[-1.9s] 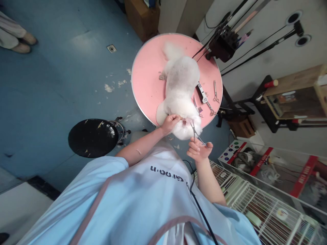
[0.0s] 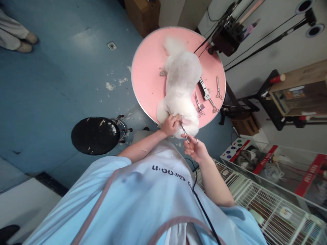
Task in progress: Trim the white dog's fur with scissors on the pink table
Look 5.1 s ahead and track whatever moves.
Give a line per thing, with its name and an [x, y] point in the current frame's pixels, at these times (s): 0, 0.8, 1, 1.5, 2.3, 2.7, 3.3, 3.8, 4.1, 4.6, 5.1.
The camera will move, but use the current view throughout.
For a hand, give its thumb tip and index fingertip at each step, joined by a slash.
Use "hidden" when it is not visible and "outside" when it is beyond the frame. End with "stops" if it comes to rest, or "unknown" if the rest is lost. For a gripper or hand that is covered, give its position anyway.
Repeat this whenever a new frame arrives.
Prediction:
right hand: [191, 138]/[183, 136] [190, 140]/[183, 138] [185, 139]/[182, 136] [192, 140]/[185, 135] [197, 137]/[187, 135] [192, 138]/[187, 132] [190, 138]/[186, 132] [196, 137]/[186, 136] [195, 136]/[186, 134] [194, 139]/[188, 133] [197, 136]/[187, 134]

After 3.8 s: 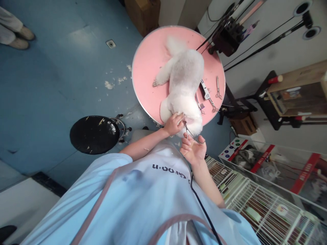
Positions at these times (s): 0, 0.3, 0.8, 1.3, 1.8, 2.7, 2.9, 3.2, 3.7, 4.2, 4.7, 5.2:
steel scissor-style forceps: [189, 133] [190, 133] [190, 133] [191, 132] [191, 133] [190, 134] [190, 135] [189, 135] [193, 137] [191, 149] [194, 169] [191, 181]
fluffy white dog: [184, 84] [183, 84] [183, 84] [183, 84] [183, 84] [183, 84] [183, 84] [183, 84] [184, 86] [191, 92] stops
left hand: [181, 121]/[184, 114] [182, 122]/[185, 114] [182, 122]/[185, 115] [182, 122]/[185, 114] [181, 121]/[185, 115] [183, 122]/[185, 114] [183, 122]/[186, 113] [183, 122]/[187, 114] [184, 120]/[187, 113] [186, 142]/[184, 141] [165, 138]/[168, 141] [178, 171]/[178, 163]
right hand: [197, 136]/[187, 134] [197, 134]/[187, 132] [195, 137]/[189, 131] [198, 134]/[188, 132] [199, 138]/[190, 134] [195, 138]/[188, 134] [196, 141]/[188, 137] [191, 141]/[186, 136] [207, 145]/[192, 141] [208, 162]/[185, 153] [209, 186]/[183, 169] [205, 205]/[178, 176]

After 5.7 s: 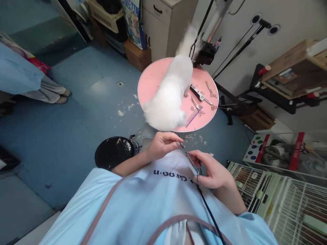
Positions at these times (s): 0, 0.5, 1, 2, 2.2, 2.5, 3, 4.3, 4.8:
steel scissor-style forceps: [192, 162] [197, 163] [194, 166] [198, 167] [198, 167] [198, 165] [209, 162] [214, 164] [216, 167]
left hand: [183, 145]/[182, 144] [184, 145]/[186, 144] [187, 146]/[187, 145] [194, 148]/[192, 148] [194, 147]/[192, 146] [194, 142]/[190, 144] [195, 142]/[191, 146] [210, 148]/[205, 150] [210, 148]/[206, 152]
right hand: [194, 178]/[186, 157] [208, 185]/[188, 159] [196, 180]/[189, 158] [199, 183]/[193, 160] [199, 182]/[194, 159] [199, 179]/[194, 157] [218, 179]/[197, 159] [230, 178]/[212, 166] [236, 178]/[213, 173]

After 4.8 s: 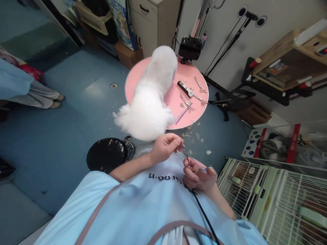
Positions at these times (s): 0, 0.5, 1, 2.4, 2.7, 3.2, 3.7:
steel scissor-style forceps: [191, 159] [239, 155] [228, 141] [198, 83] hidden hidden hidden
left hand: [183, 140]/[182, 145] [215, 139]/[210, 145] [220, 127]/[211, 132] [191, 81]/[192, 85] [192, 85]/[190, 89] [182, 106]/[180, 110] [180, 108]/[180, 113]
right hand: [210, 169]/[188, 166] [259, 161]/[237, 162] [245, 144]/[226, 147] [203, 80]/[195, 86] [197, 35]/[197, 38] [187, 37]/[189, 35] [186, 39]/[184, 39]

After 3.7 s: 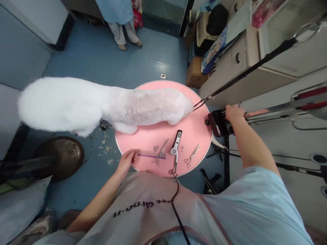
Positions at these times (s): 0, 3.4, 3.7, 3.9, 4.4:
fluffy white dog: [110, 106] [135, 104] [135, 108] [133, 108] [139, 112]
left hand: [136, 151]/[136, 153] [109, 117]/[122, 120] [117, 126]/[124, 128] [121, 130]/[129, 130] [123, 133]/[125, 137]
right hand: [228, 112]/[227, 110] [112, 128]/[125, 126] [123, 150]/[133, 147] [109, 139]/[113, 137] [76, 170]/[84, 157]

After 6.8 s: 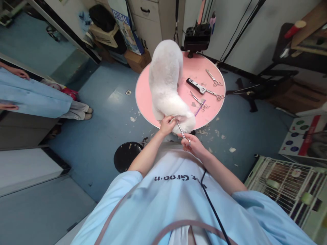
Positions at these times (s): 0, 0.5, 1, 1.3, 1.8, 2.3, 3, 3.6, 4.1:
steel scissor-style forceps: [183, 134] [184, 133] [187, 131] [189, 132] [187, 132] [186, 134] [190, 135] [191, 134] [191, 132]
left hand: [175, 120]/[179, 119] [176, 120]/[178, 119] [177, 121]/[179, 119] [177, 121]/[179, 120] [177, 121]/[180, 120] [178, 123]/[180, 122] [179, 124]/[182, 123] [181, 122]/[182, 122] [181, 122]/[182, 122]
right hand: [183, 140]/[178, 136] [184, 139]/[180, 135] [192, 131]/[182, 130] [193, 135]/[186, 132] [190, 136]/[185, 133] [191, 135]/[184, 133] [195, 140]/[188, 137] [195, 138]/[188, 134] [194, 135]/[188, 132]

